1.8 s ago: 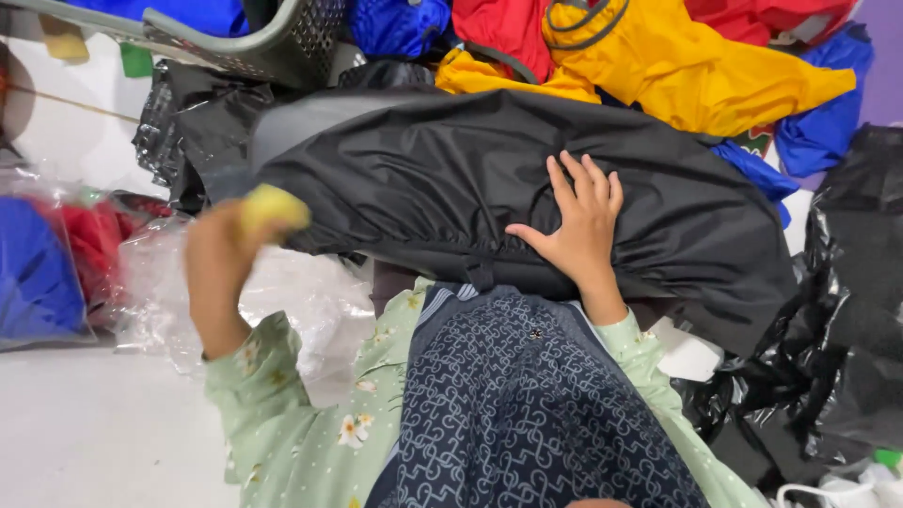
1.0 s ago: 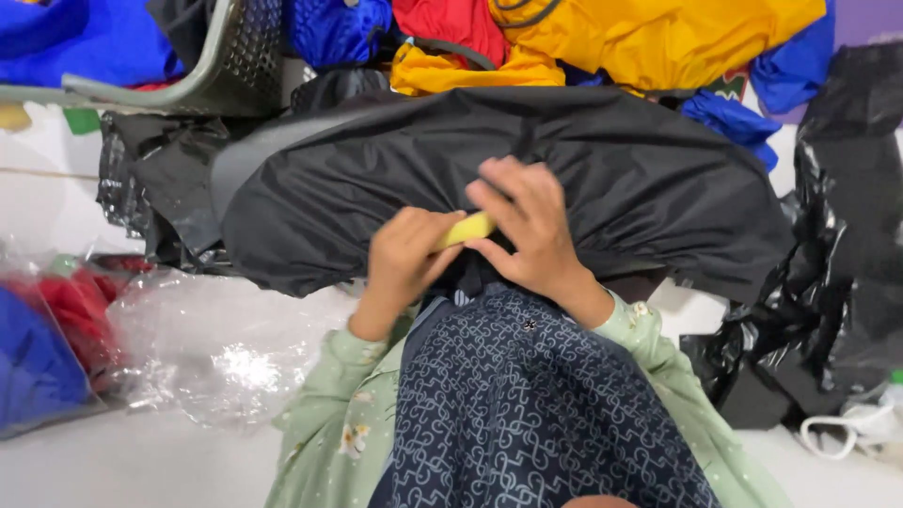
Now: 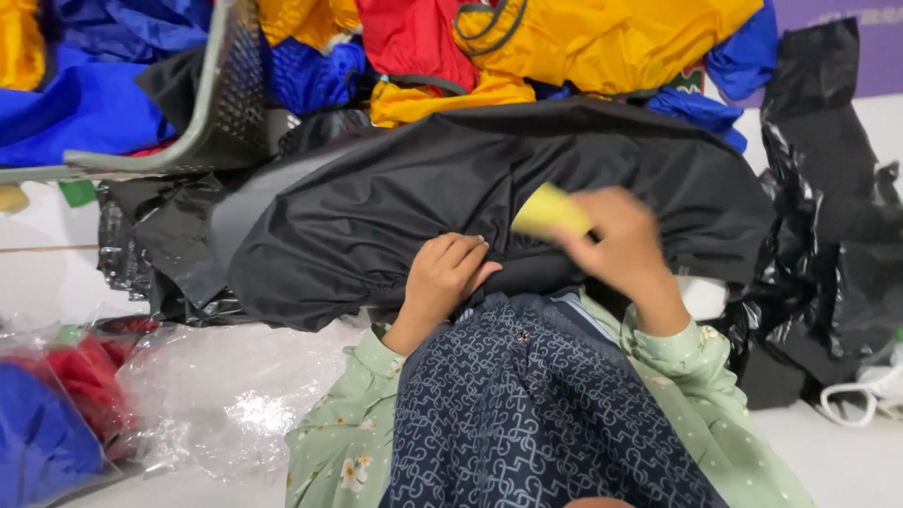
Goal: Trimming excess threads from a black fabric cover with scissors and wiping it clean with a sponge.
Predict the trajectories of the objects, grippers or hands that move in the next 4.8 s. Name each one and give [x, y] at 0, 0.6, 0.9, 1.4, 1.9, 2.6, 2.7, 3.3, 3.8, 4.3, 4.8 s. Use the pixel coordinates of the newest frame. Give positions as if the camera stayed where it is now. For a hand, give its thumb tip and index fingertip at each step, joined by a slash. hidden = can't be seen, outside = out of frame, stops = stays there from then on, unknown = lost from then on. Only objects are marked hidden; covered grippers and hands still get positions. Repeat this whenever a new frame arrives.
yellow sponge: [550, 214] [736, 218] [771, 234] [509, 337] [649, 253] [865, 253] [745, 268] [691, 210] [760, 243] [702, 271] [666, 221]
black fabric cover: [497, 205] [487, 215] [496, 226] [539, 139] [411, 169] [415, 204] [396, 206] [457, 202] [527, 210] [506, 185] [489, 199]
left hand: [496, 259]/[486, 247] [522, 272]/[500, 257] [617, 319]/[633, 241] [675, 60]/outside [182, 305]/[190, 209] [241, 297]/[245, 278] [222, 293]/[235, 277] [226, 301]/[207, 299] [440, 305]/[428, 286] [447, 229]/[458, 219] [552, 260]/[582, 236]
right hand: [554, 227]/[568, 204] [734, 224]/[744, 221] [772, 243]/[777, 214] [512, 348]/[502, 312] [659, 243]/[662, 212] [856, 262]/[892, 237] [744, 272]/[800, 206] [681, 216]/[705, 213] [758, 238]/[759, 224] [700, 277]/[709, 273] [657, 230]/[698, 213]

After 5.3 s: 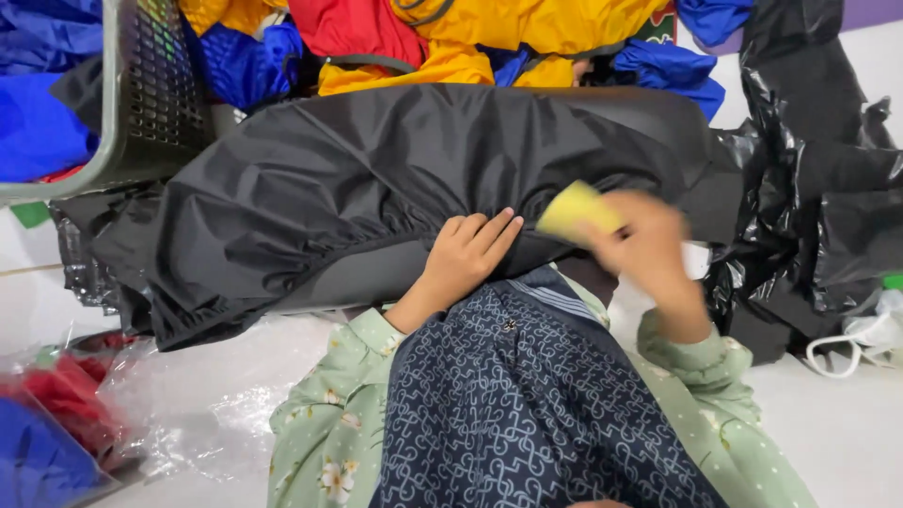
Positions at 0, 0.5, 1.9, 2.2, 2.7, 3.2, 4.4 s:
yellow sponge: [580, 214] [659, 153] [374, 179] [281, 205] [263, 249] [232, 278] [443, 182]
black fabric cover: [416, 176] [417, 191] [412, 201] [391, 200] [403, 195] [417, 198] [409, 191]
left hand: [504, 231]/[520, 222] [497, 238]/[495, 236] [353, 178]/[342, 178] [297, 212]/[260, 212] [280, 252]/[239, 260] [247, 269]/[218, 293] [452, 250]/[441, 222]
right hand: [579, 227]/[601, 201] [658, 161]/[681, 163] [406, 255]/[416, 186] [406, 256]/[406, 196] [399, 253]/[401, 196] [397, 254]/[400, 196] [443, 201]/[455, 160]

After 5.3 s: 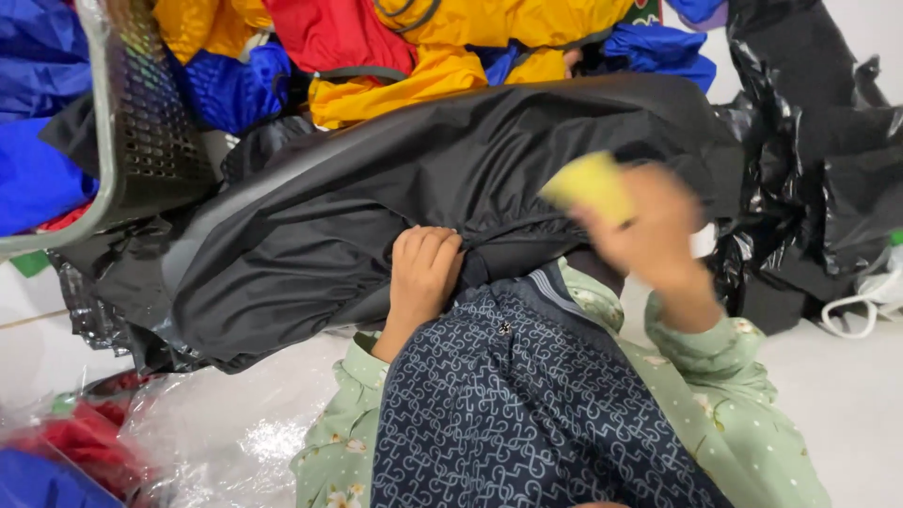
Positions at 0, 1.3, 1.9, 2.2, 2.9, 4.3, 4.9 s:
yellow sponge: [590, 189] [505, 241] [610, 102] [542, 155] [470, 209] [427, 216] [335, 272]
black fabric cover: [444, 205] [400, 225] [414, 221] [403, 229] [401, 225] [419, 189] [427, 179]
left hand: [461, 246]/[458, 239] [541, 286]/[551, 283] [526, 247]/[520, 244] [529, 247]/[522, 241] [235, 374]/[216, 385] [494, 260]/[467, 211] [487, 259]/[440, 202]
right hand: [577, 207]/[609, 181] [509, 246]/[504, 244] [591, 113]/[628, 94] [543, 146]/[561, 118] [461, 220]/[489, 198] [425, 234]/[437, 206] [342, 286]/[354, 253]

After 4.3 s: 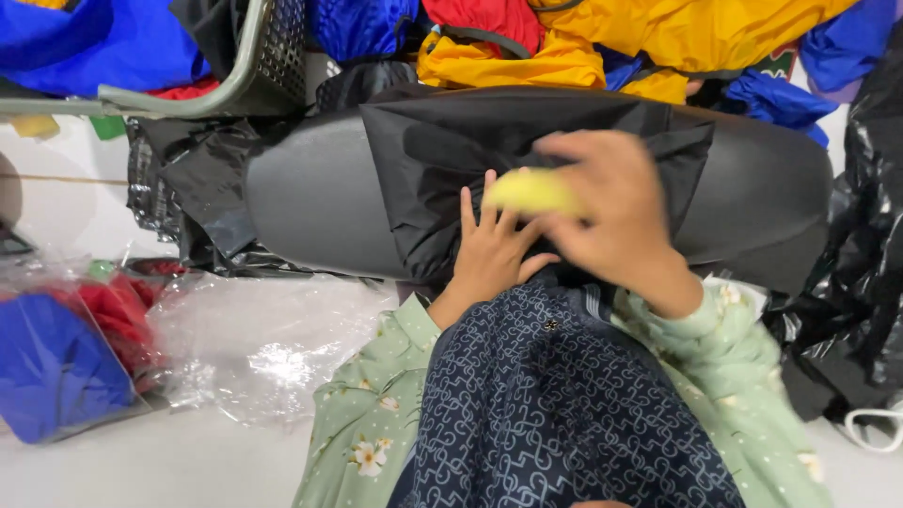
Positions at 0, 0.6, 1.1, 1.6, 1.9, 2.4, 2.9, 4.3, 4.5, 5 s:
yellow sponge: [533, 193] [408, 222] [447, 214] [514, 198] [624, 131] [742, 198] [643, 248] [528, 189] [614, 132] [597, 243]
black fabric cover: [522, 167] [526, 160] [532, 162] [530, 166] [526, 175] [542, 181] [529, 180] [485, 178] [491, 172] [484, 214]
left hand: [562, 259]/[553, 203] [552, 256]/[529, 187] [551, 261]/[539, 208] [555, 254]/[545, 197] [555, 256]/[556, 198] [561, 262]/[564, 202] [581, 282]/[591, 238] [562, 260]/[528, 248] [549, 262]/[524, 259] [446, 242]/[448, 241]
right hand: [526, 211]/[545, 187] [411, 237]/[431, 209] [447, 229]/[473, 211] [520, 209]/[541, 195] [618, 146]/[653, 142] [735, 199]/[753, 222] [648, 254]/[643, 237] [524, 201]/[551, 186] [609, 144]/[638, 134] [595, 251]/[625, 220]

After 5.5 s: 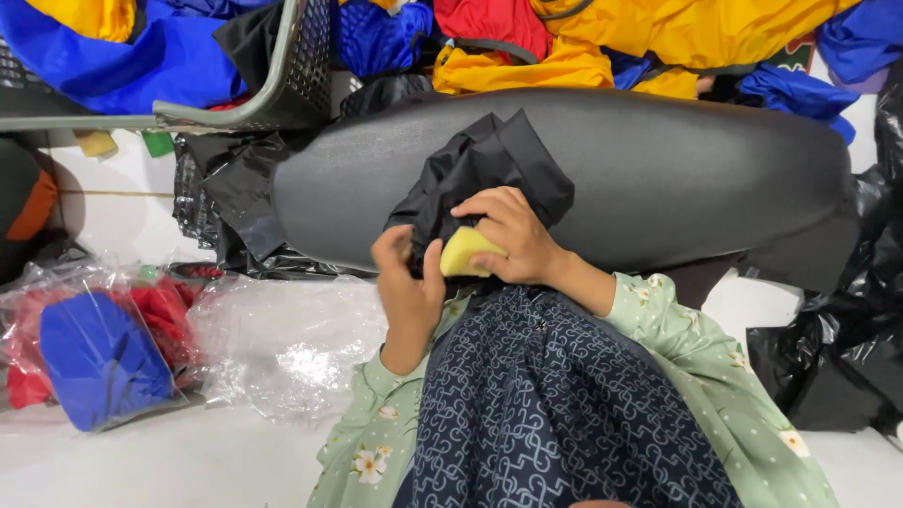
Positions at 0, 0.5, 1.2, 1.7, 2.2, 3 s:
yellow sponge: [470, 253] [492, 128] [557, 187] [644, 92] [553, 18] [435, 239]
black fabric cover: [483, 181] [474, 194] [476, 179] [484, 179] [480, 170] [487, 156]
left hand: [435, 243]/[402, 226] [404, 231]/[403, 204] [472, 240]/[419, 198] [455, 246]/[411, 204] [456, 245]/[412, 204] [443, 243]/[413, 209]
right hand: [467, 264]/[480, 242] [491, 136]/[521, 125] [539, 198]/[564, 196] [624, 86]/[641, 106] [548, 23]/[553, 19] [423, 252]/[442, 228]

